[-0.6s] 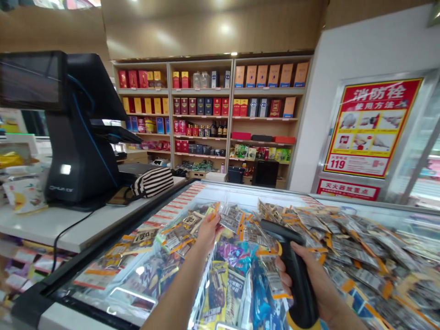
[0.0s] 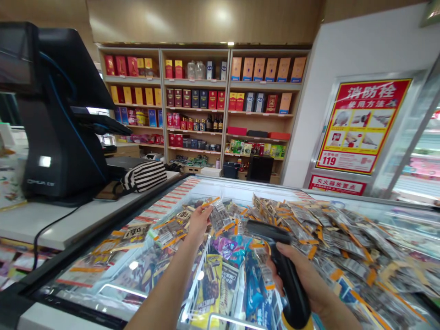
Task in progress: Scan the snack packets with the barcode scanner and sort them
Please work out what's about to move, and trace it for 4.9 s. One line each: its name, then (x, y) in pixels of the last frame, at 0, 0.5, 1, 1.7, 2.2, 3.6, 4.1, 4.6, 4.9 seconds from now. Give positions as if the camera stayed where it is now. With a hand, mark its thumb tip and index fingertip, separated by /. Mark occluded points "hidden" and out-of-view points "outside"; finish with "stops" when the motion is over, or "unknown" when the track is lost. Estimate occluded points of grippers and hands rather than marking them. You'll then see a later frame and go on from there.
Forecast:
black and yellow barcode scanner: (283, 266) (331, 243) (327, 243) (327, 246) (319, 247) (291, 248) (284, 246) (294, 256) (281, 264)
orange-edged snack packet: (218, 214) (249, 220) hidden hidden hidden hidden hidden hidden hidden
yellow-edged snack packet: hidden hidden hidden hidden hidden (194, 217) (215, 213) (238, 209) (225, 208)
left hand: (210, 205)/(212, 205) (251, 223)/(245, 215) (285, 240)/(268, 218) (278, 225)/(261, 213) (245, 207)/(238, 200) (194, 233)/(192, 225) unknown
right hand: (277, 243)/(270, 254) (332, 226)/(319, 227) (329, 227)/(317, 227) (327, 227)/(314, 227) (317, 228)/(306, 229) (291, 225)/(281, 238) (283, 222)/(273, 225) (288, 229)/(276, 238) (277, 239)/(265, 251)

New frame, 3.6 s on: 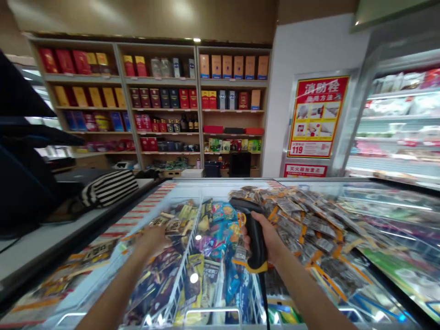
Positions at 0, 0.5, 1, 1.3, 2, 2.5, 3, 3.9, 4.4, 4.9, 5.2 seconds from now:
black and yellow barcode scanner: (254, 234) (250, 233) (256, 240) (244, 250) (254, 239) (261, 235) (255, 239) (246, 249) (266, 231) (265, 231) (257, 239)
yellow-edged snack packet: (161, 223) (182, 215) (204, 207) (188, 209) (188, 213) (220, 233) stops
orange-edged snack packet: hidden hidden hidden hidden (138, 248) (138, 248) (142, 243) (205, 216) (213, 217) (216, 222) (216, 222)
orange-edged snack packet: hidden hidden hidden hidden (153, 247) (153, 247) (153, 247) (153, 247) (153, 247) (156, 247) (165, 238)
right hand: (253, 213)/(245, 227) (250, 212)/(240, 216) (251, 218)/(240, 228) (240, 229)/(231, 241) (250, 221)/(244, 229) (258, 219)/(250, 220) (251, 222)/(244, 231) (241, 229)/(234, 238) (264, 213)/(257, 217) (262, 214)/(255, 219) (254, 220)/(247, 225)

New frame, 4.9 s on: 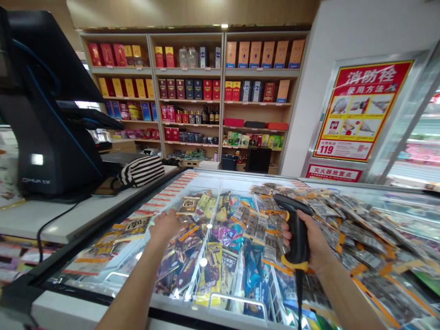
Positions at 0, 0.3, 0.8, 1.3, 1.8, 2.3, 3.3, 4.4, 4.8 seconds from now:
black and yellow barcode scanner: (297, 231) (288, 237) (280, 246) (289, 235) (301, 232) (290, 236) (280, 240) (296, 229) (286, 236)
orange-edged snack packet: (186, 228) (193, 222) (226, 206) (227, 206) (255, 211) hidden hidden hidden hidden
yellow-edged snack packet: (188, 205) (188, 205) (188, 205) (188, 205) (188, 205) (199, 196) (229, 198) hidden hidden
yellow-edged snack packet: (135, 225) (135, 225) (135, 225) (135, 225) (135, 225) (135, 225) (135, 225) (135, 225) (148, 224)
left hand: (191, 224)/(185, 213) (192, 218)/(185, 203) (220, 197)/(221, 195) (223, 197)/(223, 195) (245, 194)/(242, 191) (200, 193)/(199, 191) (217, 199)/(219, 196) (207, 205)/(200, 197) (159, 228)/(148, 218)
right hand: (295, 213)/(286, 217) (285, 217)/(277, 222) (274, 223)/(265, 229) (287, 217)/(277, 221) (300, 213)/(290, 216) (289, 216)/(278, 220) (281, 219)/(270, 224) (298, 215)/(287, 216) (287, 218)/(276, 220)

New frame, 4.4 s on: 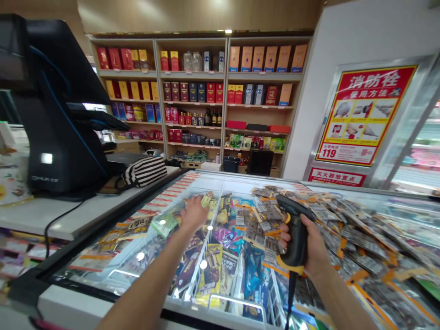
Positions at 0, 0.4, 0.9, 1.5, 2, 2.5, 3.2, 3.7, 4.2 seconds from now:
black and yellow barcode scanner: (297, 233) (286, 239) (288, 241) (282, 248) (301, 236) (306, 230) (289, 240) (282, 253) (312, 234)
yellow-edged snack packet: (138, 224) (150, 224) (211, 201) (223, 207) (231, 206) (264, 203) hidden hidden hidden
orange-edged snack packet: (110, 242) (119, 238) (187, 222) (187, 222) (187, 222) (187, 222) (214, 202) (227, 210) hidden
left hand: (208, 206)/(202, 198) (161, 228)/(151, 218) (213, 203)/(214, 201) (218, 206)/(227, 204) (229, 200)/(236, 201) (269, 205)/(263, 198) (217, 204)/(218, 205) (231, 208)/(234, 209) unknown
right hand: (299, 218)/(288, 219) (287, 222)/(277, 223) (286, 221)/(275, 224) (280, 225)/(269, 233) (302, 217)/(288, 219) (309, 215)/(297, 216) (288, 221)/(276, 223) (277, 229)/(266, 235) (316, 216)/(301, 216)

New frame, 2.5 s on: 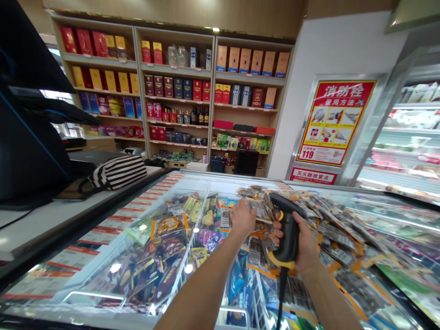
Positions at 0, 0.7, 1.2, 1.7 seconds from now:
black and yellow barcode scanner: (287, 229) (272, 241) (265, 254) (293, 233)
orange-edged snack packet: (169, 226) (196, 204) (211, 213) hidden
left hand: (253, 205)/(248, 198) (201, 207)/(202, 207) (215, 210)/(218, 210) unknown
right hand: (290, 214)/(279, 215) (271, 221)/(259, 224) (260, 230)/(250, 237) (296, 215)/(283, 215)

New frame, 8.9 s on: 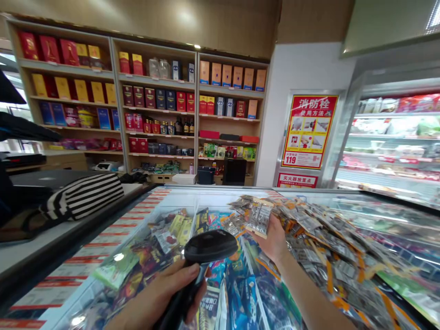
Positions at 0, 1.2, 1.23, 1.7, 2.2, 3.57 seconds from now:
black and yellow barcode scanner: (196, 273) hidden hidden outside outside outside
pale-edged snack packet: (166, 240) (161, 254) (156, 255) (201, 236) (235, 221) hidden
right hand: (271, 214)/(259, 206) (164, 252)/(163, 245) (157, 254)/(156, 246) unknown

